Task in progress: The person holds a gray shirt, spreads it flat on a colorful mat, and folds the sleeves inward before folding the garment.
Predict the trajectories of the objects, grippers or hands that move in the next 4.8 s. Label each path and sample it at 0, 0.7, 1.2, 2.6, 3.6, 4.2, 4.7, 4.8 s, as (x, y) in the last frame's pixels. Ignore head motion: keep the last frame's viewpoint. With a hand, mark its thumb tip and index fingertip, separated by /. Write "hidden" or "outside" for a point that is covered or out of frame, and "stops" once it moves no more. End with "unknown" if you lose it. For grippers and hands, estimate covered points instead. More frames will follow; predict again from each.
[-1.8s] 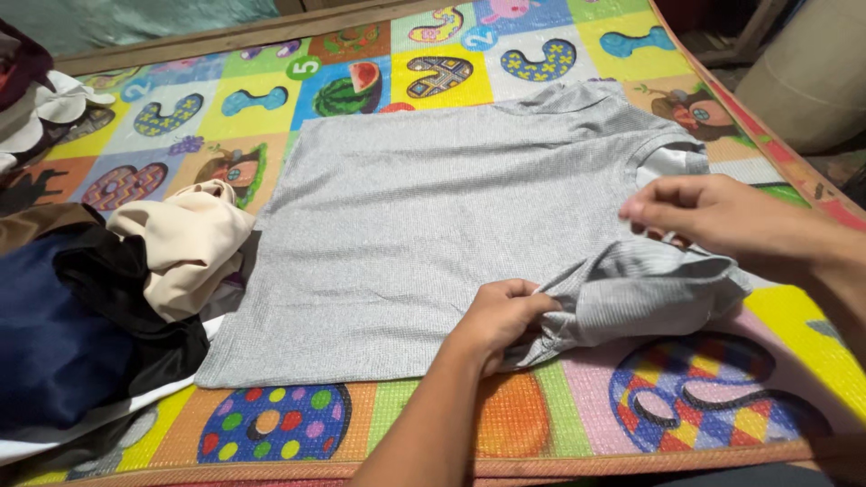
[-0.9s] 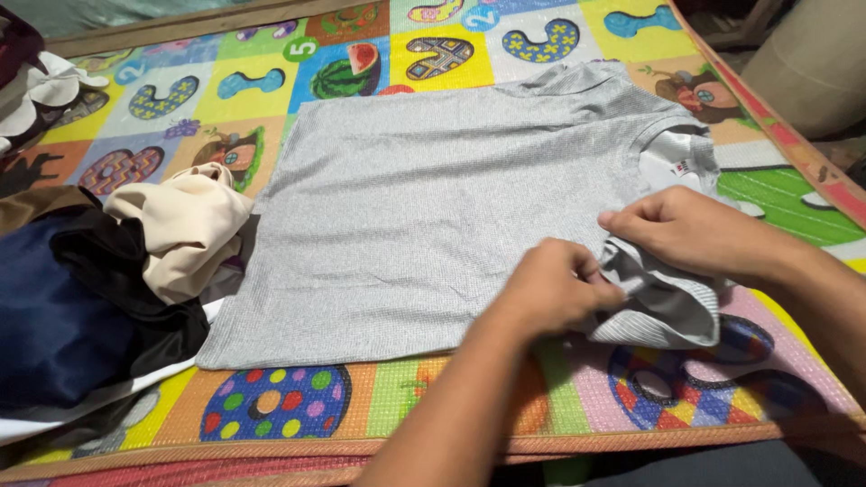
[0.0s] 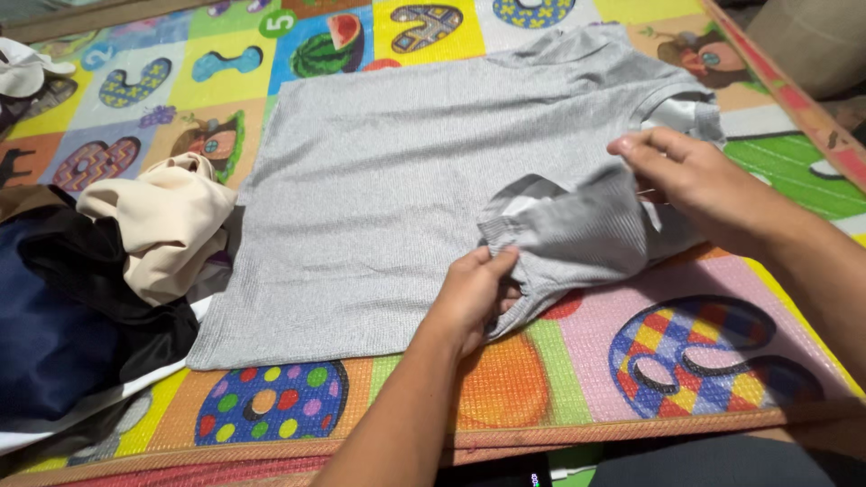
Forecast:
left hand: (518, 254)/(527, 261) (524, 270)/(521, 288) (536, 282)/(519, 307) (546, 271)/(515, 295) (521, 277)/(495, 253) (524, 273)/(523, 279) (531, 257)/(535, 263) (505, 244)/(519, 246)
right hand: (635, 146)/(611, 158) (596, 218)/(609, 211) (600, 219)/(608, 219) (695, 170)/(655, 194) (661, 209)/(694, 253) (639, 239)/(653, 252) (665, 195)/(662, 214) (687, 200)/(675, 212)

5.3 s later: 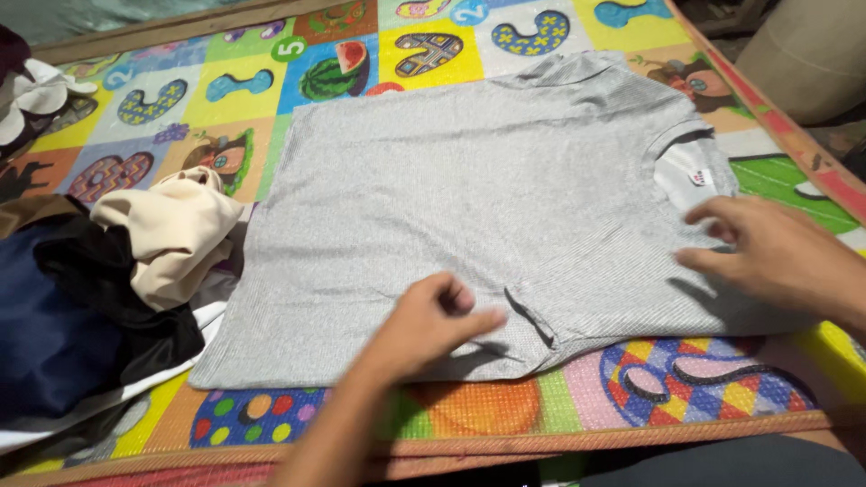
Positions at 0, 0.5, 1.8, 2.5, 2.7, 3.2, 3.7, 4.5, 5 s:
left hand: (499, 305)/(468, 300) (364, 369)/(343, 366) (240, 278)/(222, 260) (260, 307)/(221, 303) (255, 306)/(223, 302) (288, 304)/(279, 285) (365, 311)/(342, 288) (306, 266)/(298, 255) (249, 215)/(247, 211)
right hand: (683, 263)/(703, 229) (621, 351)/(580, 320) (608, 250)/(605, 234) (572, 325)/(572, 272) (580, 296)/(571, 271) (670, 256)/(679, 234) (709, 201)/(728, 204) (587, 275)/(589, 244) (562, 287)/(574, 264)

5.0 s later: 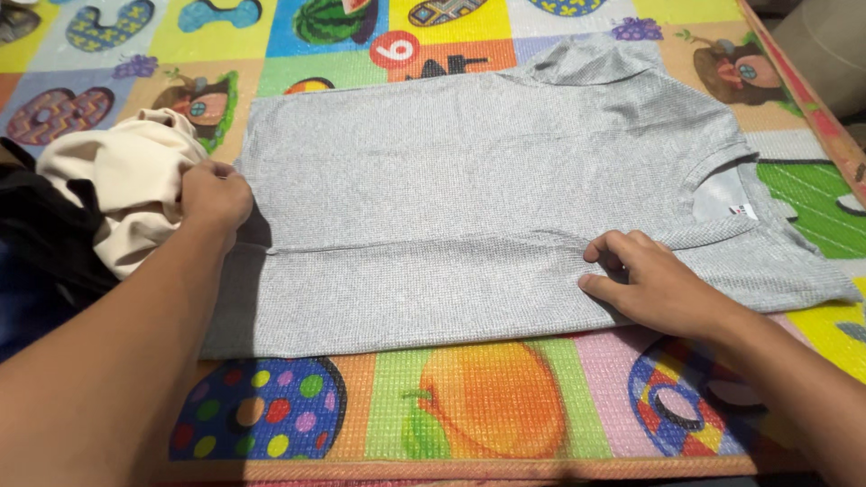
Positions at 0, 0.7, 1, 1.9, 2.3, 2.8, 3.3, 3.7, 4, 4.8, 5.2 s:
gray t-shirt: (487, 206) (482, 206) (482, 208) (475, 203) (485, 217) (476, 236) (513, 232) (518, 230) (520, 233) (475, 233) (478, 234)
left hand: (237, 182)/(235, 177) (256, 171)/(229, 176) (245, 140)/(231, 161) (271, 271)/(252, 262) (234, 366)/(240, 342) (244, 318)/(229, 317) (550, 147)/(555, 122) (641, 100)/(655, 48) (647, 99)/(603, 57) (559, 109)/(519, 72) (561, 80)/(544, 99)
right hand: (578, 285)/(592, 261) (574, 272)/(589, 263) (574, 273)/(591, 268) (586, 287)/(588, 242) (623, 322)/(606, 297) (612, 282)/(599, 273) (716, 162)/(745, 121) (707, 162)/(720, 142) (700, 159)/(707, 171) (664, 148)/(679, 108) (693, 110)/(686, 117)

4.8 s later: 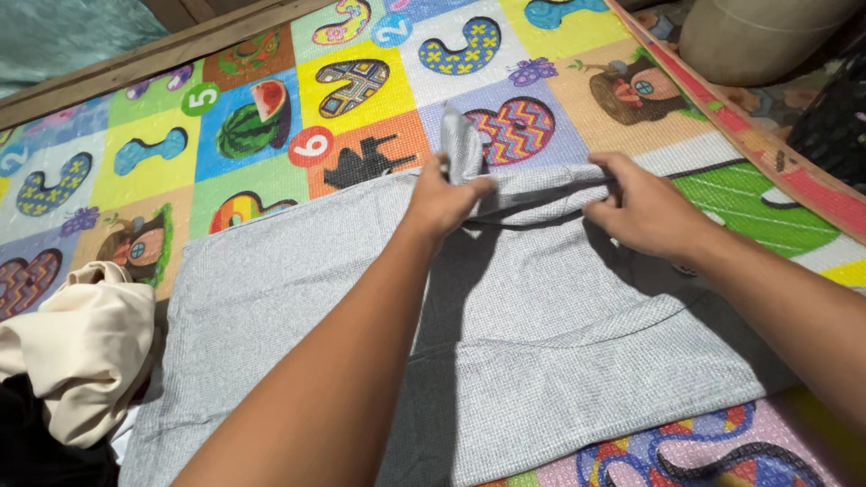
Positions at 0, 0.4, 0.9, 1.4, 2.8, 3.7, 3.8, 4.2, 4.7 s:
gray t-shirt: (440, 311) (442, 312) (425, 322) (420, 321) (429, 316) (427, 311) (430, 311) (437, 317) (446, 321)
left hand: (486, 186)/(442, 152) (476, 164)/(469, 178) (454, 226)/(463, 231) (467, 226)/(452, 205) (450, 218)/(443, 163) (446, 216)/(433, 187) (424, 214)/(413, 194) (307, 231)/(271, 188) (242, 267)/(223, 237)
right hand: (596, 205)/(603, 160) (615, 163)/(611, 168) (618, 157)/(621, 159) (572, 182)/(573, 191) (535, 210)/(552, 152) (532, 210)/(562, 151) (533, 209)/(564, 151) (545, 178)/(547, 159) (547, 174)/(549, 158)

